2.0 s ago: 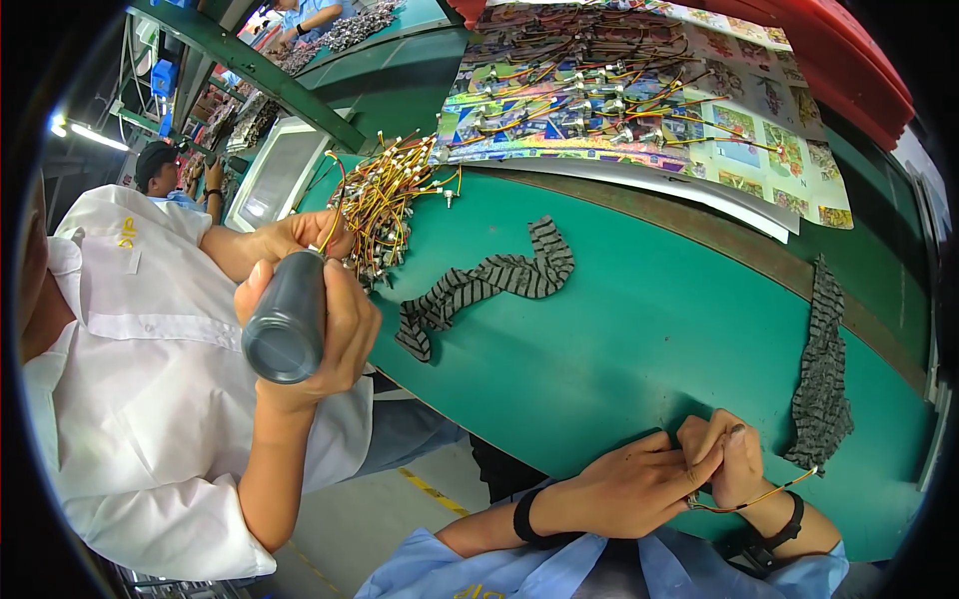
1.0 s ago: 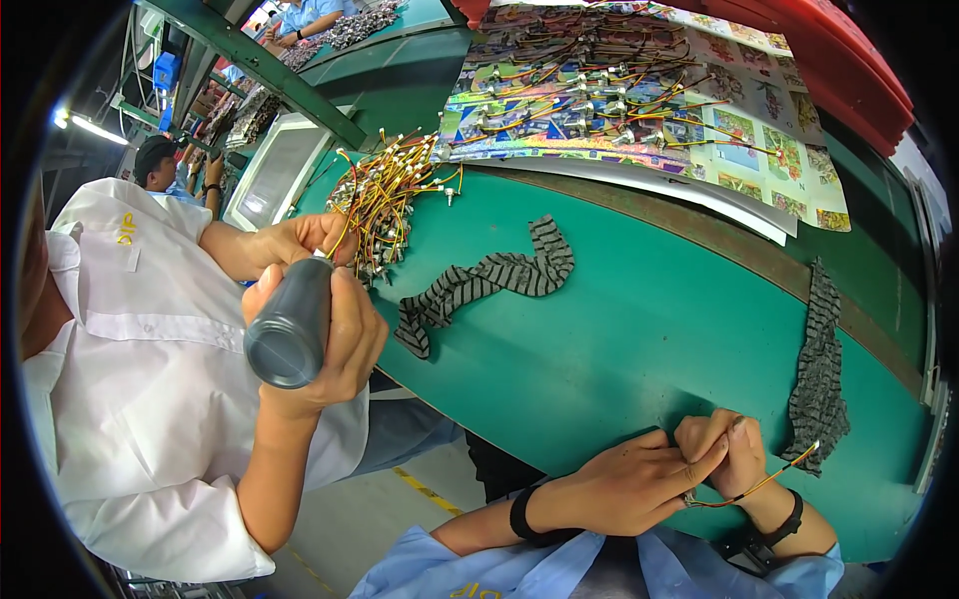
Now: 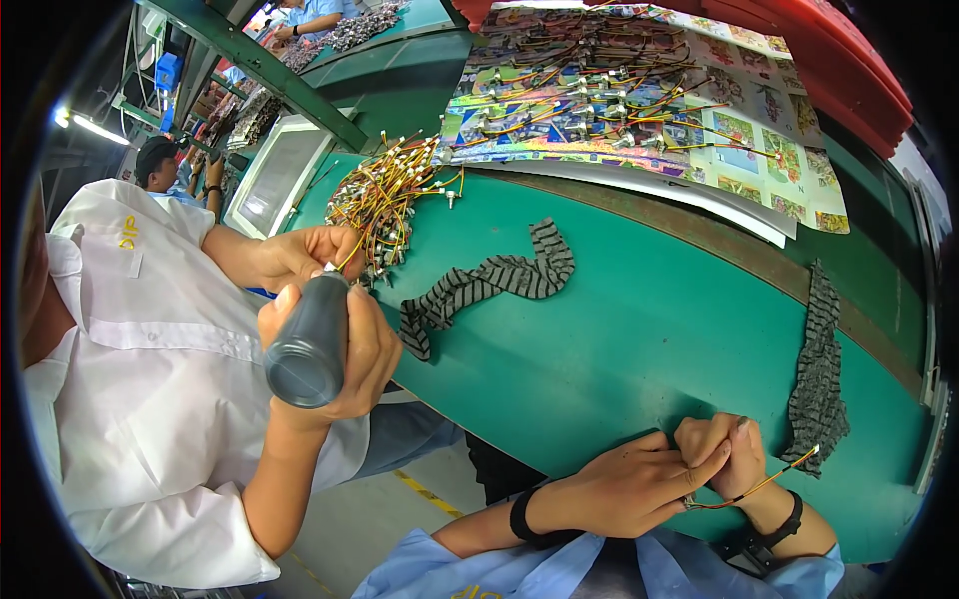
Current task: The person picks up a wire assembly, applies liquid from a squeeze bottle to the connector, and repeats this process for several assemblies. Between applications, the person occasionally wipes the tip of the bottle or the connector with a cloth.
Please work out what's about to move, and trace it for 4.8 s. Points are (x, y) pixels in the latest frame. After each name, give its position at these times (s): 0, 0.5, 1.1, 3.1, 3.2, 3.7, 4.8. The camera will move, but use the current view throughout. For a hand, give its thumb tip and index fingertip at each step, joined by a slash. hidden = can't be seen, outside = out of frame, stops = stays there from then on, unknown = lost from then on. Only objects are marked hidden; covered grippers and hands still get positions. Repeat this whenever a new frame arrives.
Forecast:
wire assembly with metal knob: (754, 490) (754, 490) (756, 493) (758, 493) (758, 494) (758, 487) (748, 451)
left hand: (683, 504)/(725, 441) (680, 503)/(723, 439) (683, 504)/(725, 449) (674, 469)/(708, 433) (674, 469)/(708, 433) (675, 471)/(707, 437) (589, 469)/(614, 444)
right hand: (742, 423)/(698, 459) (738, 430)/(696, 464) (740, 432)/(693, 461) (724, 437)/(725, 435) (725, 436)/(725, 435) (721, 442)/(725, 440) (769, 410)/(759, 439)

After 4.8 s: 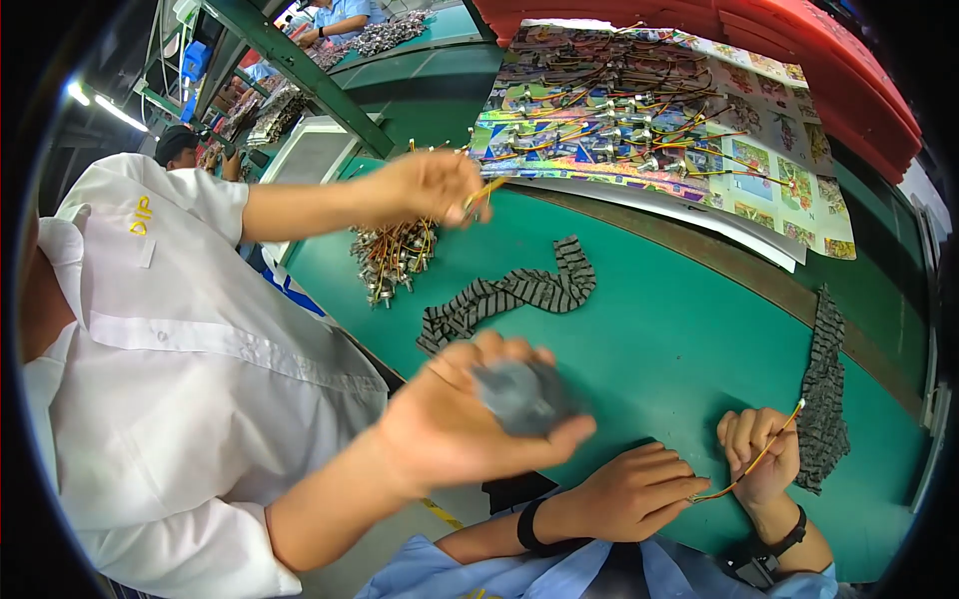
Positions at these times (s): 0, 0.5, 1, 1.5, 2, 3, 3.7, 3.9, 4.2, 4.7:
dark gray squeeze bottle: (527, 397) (527, 397) (527, 397) (586, 401) (635, 401) (739, 439) (731, 448) (728, 451) (741, 452) (747, 449)
gray striped cloth: (823, 397) (823, 397) (823, 397) (823, 397) (823, 397) (818, 413) (735, 412) (732, 411) (762, 420) (878, 411)
wire assembly with metal knob: (754, 463) (741, 424) (740, 429) (734, 421) (665, 346) stops
left hand: (601, 477)/(627, 453) (558, 461)/(571, 447) (586, 379)/(593, 378) (527, 322)/(563, 337) (547, 347)/(603, 348) (729, 469)/(753, 411) (728, 469)/(721, 445) (724, 473)/(712, 452) (738, 473)/(747, 435) (689, 462)/(703, 428)
right hand: (774, 425)/(764, 453) (888, 376)/(861, 397) (787, 461)/(776, 457) (576, 450)/(593, 392) (603, 456)/(624, 393) (799, 450)/(814, 438) (763, 466)/(766, 460) (763, 460)/(765, 463) (798, 431)/(800, 438) (849, 463)/(855, 452)

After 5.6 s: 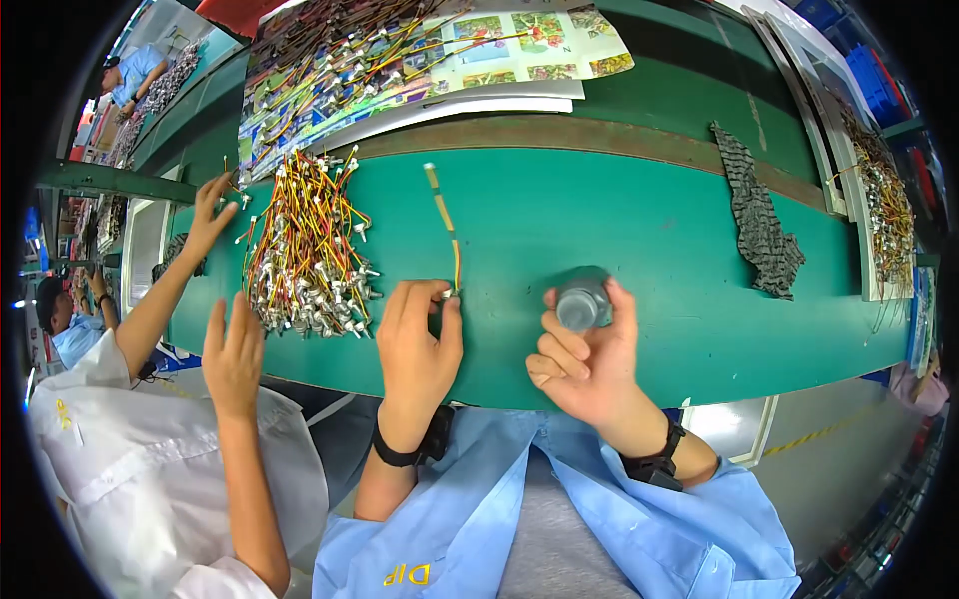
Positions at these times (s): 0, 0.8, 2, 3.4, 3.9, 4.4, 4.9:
dark gray squeeze bottle: (581, 302) (676, 221) (652, 270) (651, 267) (651, 259) (656, 257) (660, 257)
wire assembly with metal knob: (450, 232) (550, 213) (518, 204) (518, 204) (524, 204) stops
left hand: (454, 302)/(444, 285) (565, 273)/(574, 244) (546, 304)/(547, 273) (550, 305)/(548, 275) (546, 306)/(545, 276) stops
right hand: (617, 276)/(557, 298) (644, 251)/(621, 191) (623, 367)/(631, 245) (628, 358)/(634, 237) (629, 356)/(626, 234) (632, 345)/(629, 235) (641, 339)/(633, 236)

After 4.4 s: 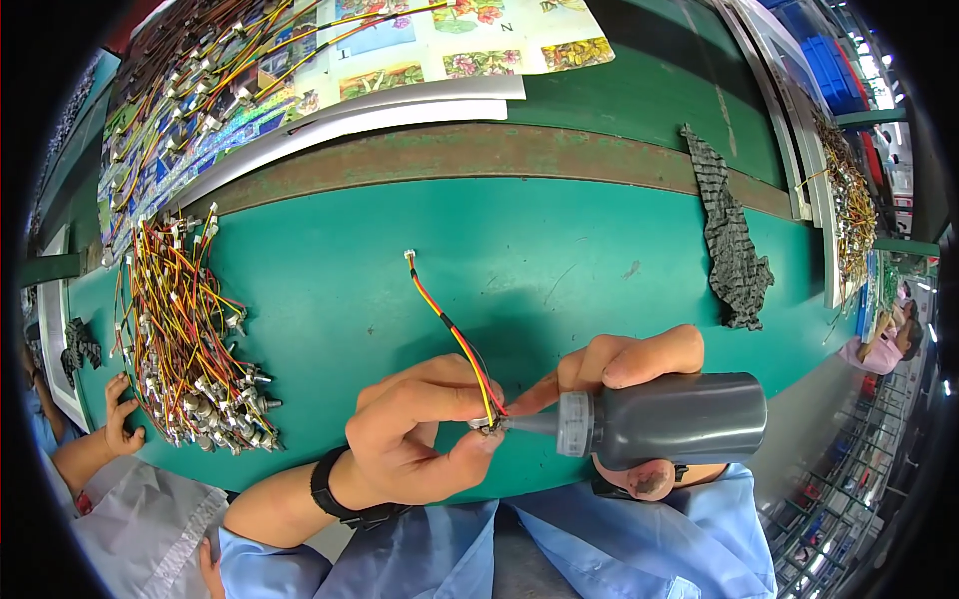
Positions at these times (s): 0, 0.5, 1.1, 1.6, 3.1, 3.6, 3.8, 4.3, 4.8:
dark gray squeeze bottle: (664, 421) (667, 417) (668, 414) (669, 411) hidden (683, 400) (689, 400) (727, 350) (795, 319)
wire assembly with metal knob: (457, 332) (450, 333) (449, 334) (456, 330) (439, 319) (444, 323) (448, 323) (457, 319) (69, 456)
left hand: (489, 432)/(487, 404) (487, 432)/(484, 403) (484, 432)/(482, 403) (485, 429)/(475, 401) (471, 411)/(460, 381) (479, 419)/(469, 390) (485, 422)/(475, 393) (487, 355)/(493, 345) (387, 440)/(427, 377)
right hand: (618, 513)/(621, 369) (629, 507)/(624, 362) (631, 500)/(621, 353) (637, 497)/(624, 360) unknown

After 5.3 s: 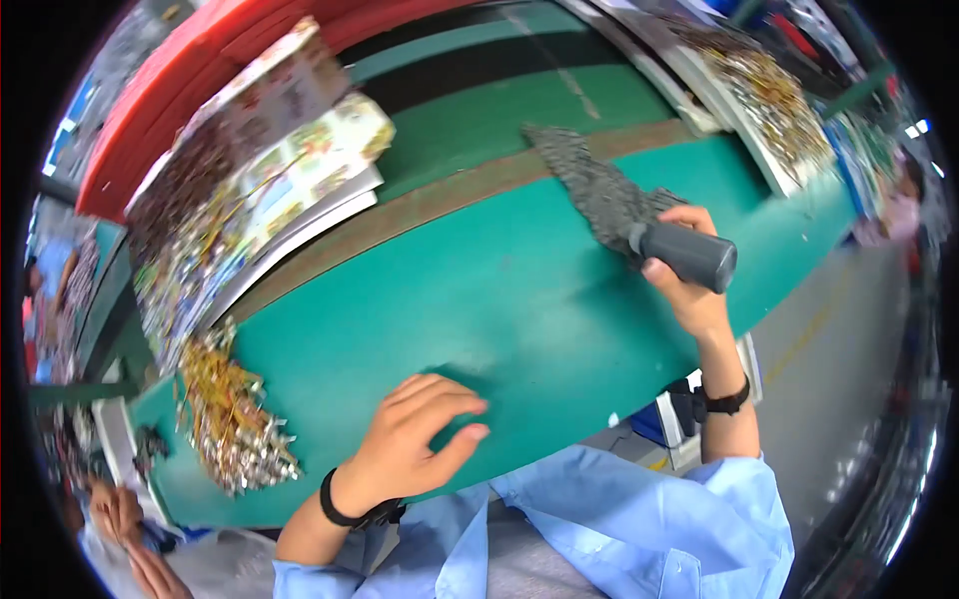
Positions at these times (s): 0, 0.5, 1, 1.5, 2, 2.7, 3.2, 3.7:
dark gray squeeze bottle: (685, 255) (654, 251) (645, 248) (659, 251) (558, 298) (493, 322) (432, 356) (417, 370)
wire assembly with metal knob: hidden hidden hidden (256, 414) (299, 429) (339, 396) (374, 370) (396, 355)
left hand: (479, 430)/(478, 410) (384, 454)/(370, 442) (290, 432)/(274, 426) (296, 452)/(286, 449) (367, 468)/(352, 468) (397, 468)/(387, 460) (435, 455)/(428, 439) (444, 452)/(434, 439)
right hand: (654, 269)/(676, 221) (632, 282)/(630, 233) (626, 267)/(621, 229) (644, 273)/(629, 215) (542, 331)/(528, 265) (475, 351)/(463, 302) (436, 344)/(414, 348) (417, 364)/(402, 361)

